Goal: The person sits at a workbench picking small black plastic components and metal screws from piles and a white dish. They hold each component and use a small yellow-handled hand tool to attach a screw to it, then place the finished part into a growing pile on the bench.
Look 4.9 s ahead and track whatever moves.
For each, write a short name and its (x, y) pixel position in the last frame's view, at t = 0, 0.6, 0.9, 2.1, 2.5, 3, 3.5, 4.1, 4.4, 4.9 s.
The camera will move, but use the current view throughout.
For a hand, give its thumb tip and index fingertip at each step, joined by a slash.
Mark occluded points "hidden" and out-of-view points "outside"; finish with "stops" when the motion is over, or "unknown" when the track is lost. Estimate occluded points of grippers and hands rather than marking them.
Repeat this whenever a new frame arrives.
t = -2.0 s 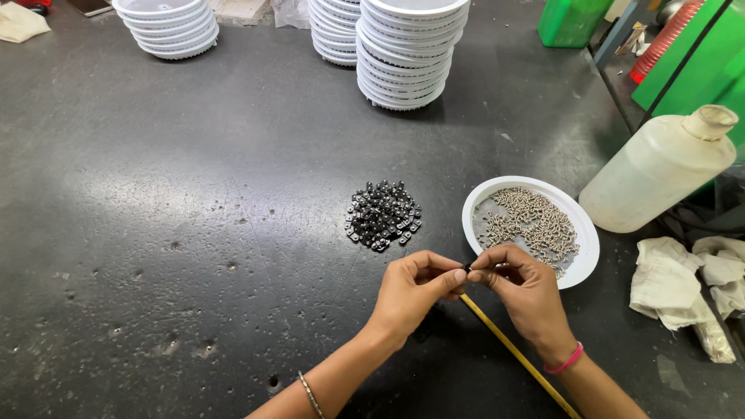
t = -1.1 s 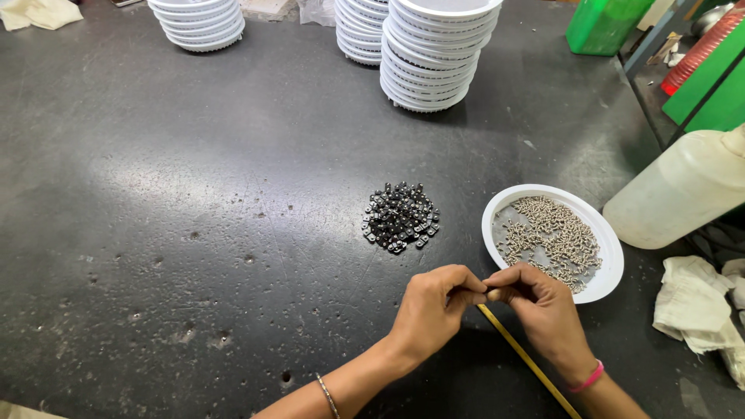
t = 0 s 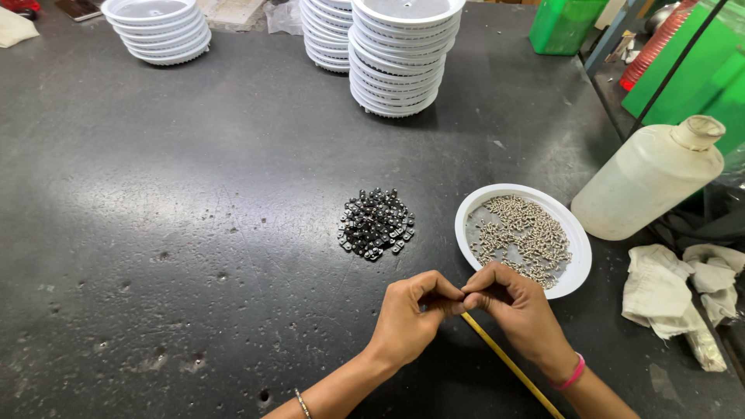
yellow-handled screwdriver: (510, 363) (510, 363) (510, 363) (540, 299) (556, 298) (558, 303) (557, 308) (538, 320) stops
small black plastic component: (462, 296) (457, 290) (428, 255) (402, 249) (406, 264) (410, 266) (411, 269) (406, 266) (406, 268) (408, 274)
left hand: (461, 303)/(458, 300) (459, 297)/(454, 293) (425, 259)/(421, 259) (397, 252)/(405, 240) (404, 268)/(410, 259) (409, 270)/(415, 262) (412, 274)/(415, 265) (406, 270)/(411, 261) (408, 271)/(413, 264) (413, 280)/(416, 270)
right hand: (471, 298)/(469, 294) (465, 292)/(462, 290) (493, 296)/(509, 272) (488, 277)/(486, 256) (482, 294)/(475, 269) (479, 297)/(474, 274) (480, 298)/(474, 279) (467, 295)/(468, 279) (465, 300)/(465, 283) (467, 303)/(467, 289)

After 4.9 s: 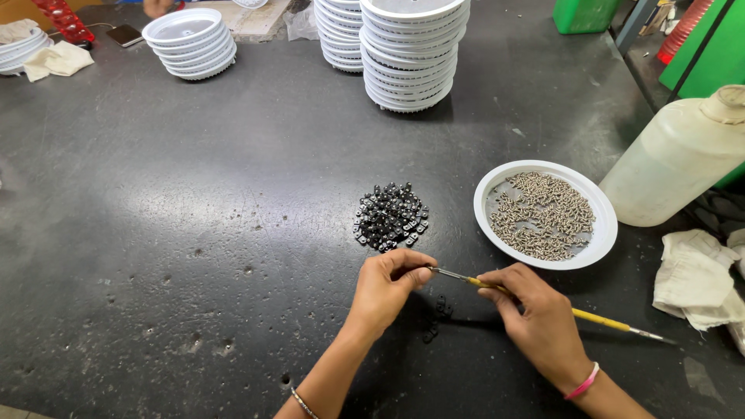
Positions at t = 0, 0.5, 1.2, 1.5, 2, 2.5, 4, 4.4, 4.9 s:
left hand: (430, 272)/(434, 262) (430, 277)/(435, 263) (433, 277)/(436, 266) (433, 275)/(437, 263) (433, 275)/(438, 264) (433, 276)/(436, 264) (432, 275)/(437, 264) (374, 235)/(361, 200) (440, 296)/(448, 290)
right hand: (486, 294)/(485, 280) (491, 293)/(493, 280) (496, 283)/(492, 280) (493, 283)/(494, 275) (498, 281)/(494, 276) (496, 281)/(494, 277) (495, 282)/(492, 280) (494, 282)/(495, 276) (494, 290)/(503, 281)

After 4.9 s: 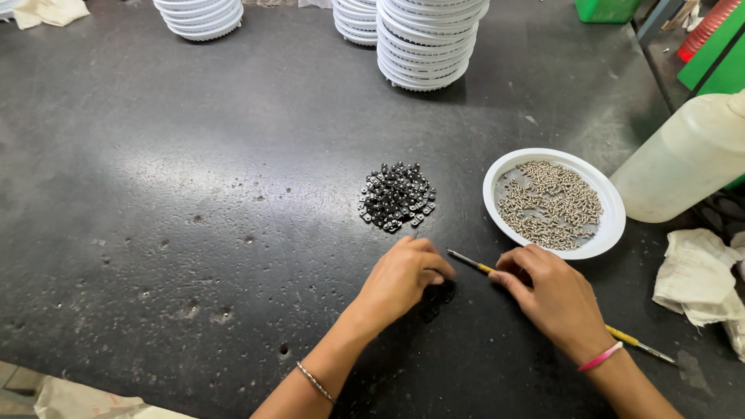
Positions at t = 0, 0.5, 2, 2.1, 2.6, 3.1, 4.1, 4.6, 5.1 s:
small black plastic component: hidden hidden hidden (450, 258) (474, 260) (477, 264) (472, 260) (464, 249) (474, 251)
left hand: (440, 279)/(449, 273) (434, 263)/(435, 257) (452, 269)/(446, 265) (449, 262)/(446, 256) (467, 267)/(466, 261) (470, 271)/(469, 263) (465, 253)/(462, 252) (459, 255)/(467, 245) (468, 261)/(466, 256)
right hand: (494, 276)/(504, 268) (553, 225)/(556, 218) (483, 260)/(478, 253) (485, 259)/(481, 254) (485, 262)/(486, 255) (490, 268)/(483, 258) (538, 222)/(536, 212) (526, 221)/(523, 217) (488, 253)/(486, 247)

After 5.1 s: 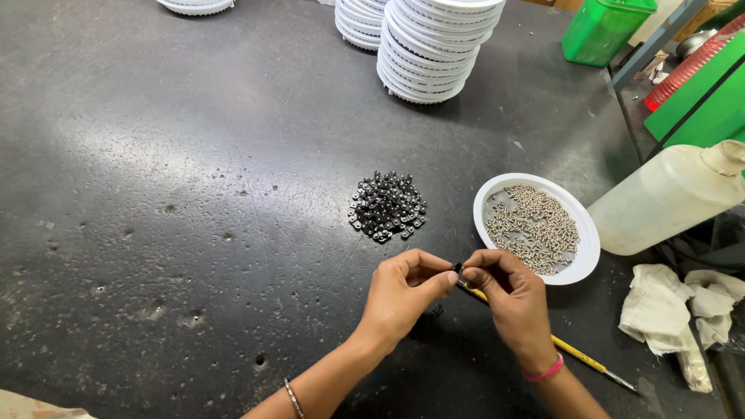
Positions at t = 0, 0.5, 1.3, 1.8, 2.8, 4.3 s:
left hand: (453, 277)/(449, 272) (456, 282)/(455, 274) (458, 287)/(458, 278) (365, 219)/(374, 191) (438, 286)/(437, 274) (446, 275)/(445, 270)
right hand: (470, 271)/(469, 264) (470, 278)/(472, 266) (466, 278)/(462, 273) (469, 269)/(464, 261) (455, 293)/(454, 280) (472, 272)/(468, 265)

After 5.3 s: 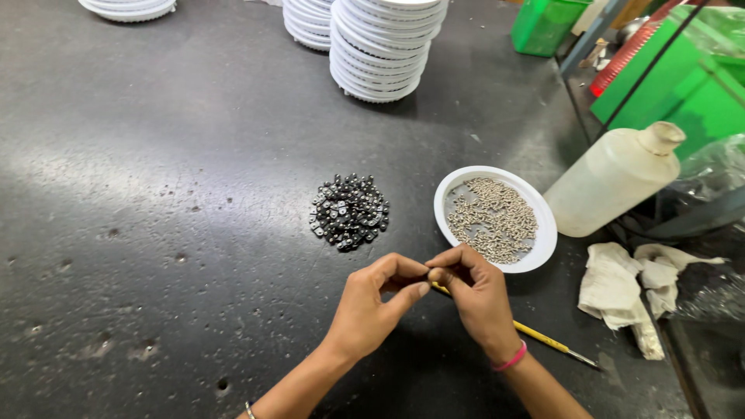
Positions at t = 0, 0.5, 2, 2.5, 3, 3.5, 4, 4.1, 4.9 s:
small black plastic component: (427, 277) (408, 263) (432, 268) (436, 276) (428, 269) hidden hidden hidden hidden
small black plastic component: hidden hidden hidden hidden hidden (390, 309) (392, 316) (393, 314) (413, 279)
left hand: (423, 284)/(422, 276) (407, 264)/(406, 261) (428, 279)/(424, 272) (430, 289)/(431, 280) (419, 277)/(416, 269) (357, 232)/(355, 215) (380, 249)/(380, 235) (388, 256)/(388, 243) (410, 279)/(409, 268)
right hand: (433, 272)/(431, 268) (498, 238)/(497, 230) (439, 273)/(444, 266) (444, 275)/(450, 261) (438, 273)/(437, 264) (411, 308)/(391, 291) (401, 320)/(395, 308) (400, 319)/(399, 307) (425, 287)/(417, 274)

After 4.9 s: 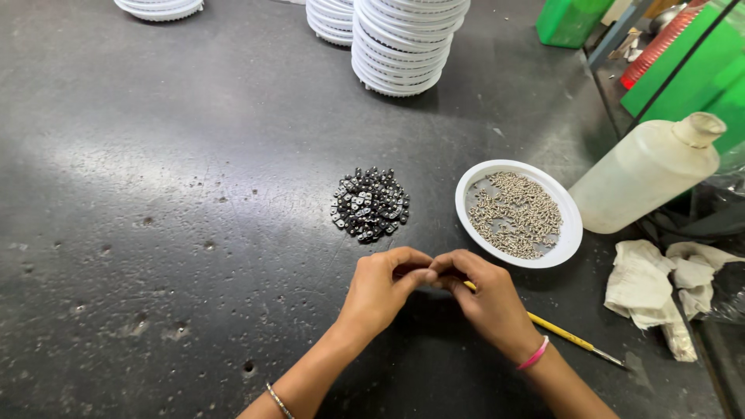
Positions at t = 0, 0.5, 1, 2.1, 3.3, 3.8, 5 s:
small black plastic component: (432, 272) (423, 261) (428, 264) (435, 257) (445, 263) (448, 276) (437, 260)
left hand: (429, 273)/(428, 262) (418, 263)/(423, 254) (421, 268)/(427, 257) (427, 263)/(433, 259) (438, 273)/(437, 266) (441, 281)/(443, 272) (434, 268)/(441, 254)
right hand: (444, 281)/(436, 267) (498, 234)/(493, 221) (522, 235)/(520, 228) (453, 270)/(446, 259) (454, 268)/(455, 263) (457, 277)/(457, 268) (520, 237)/(517, 230)

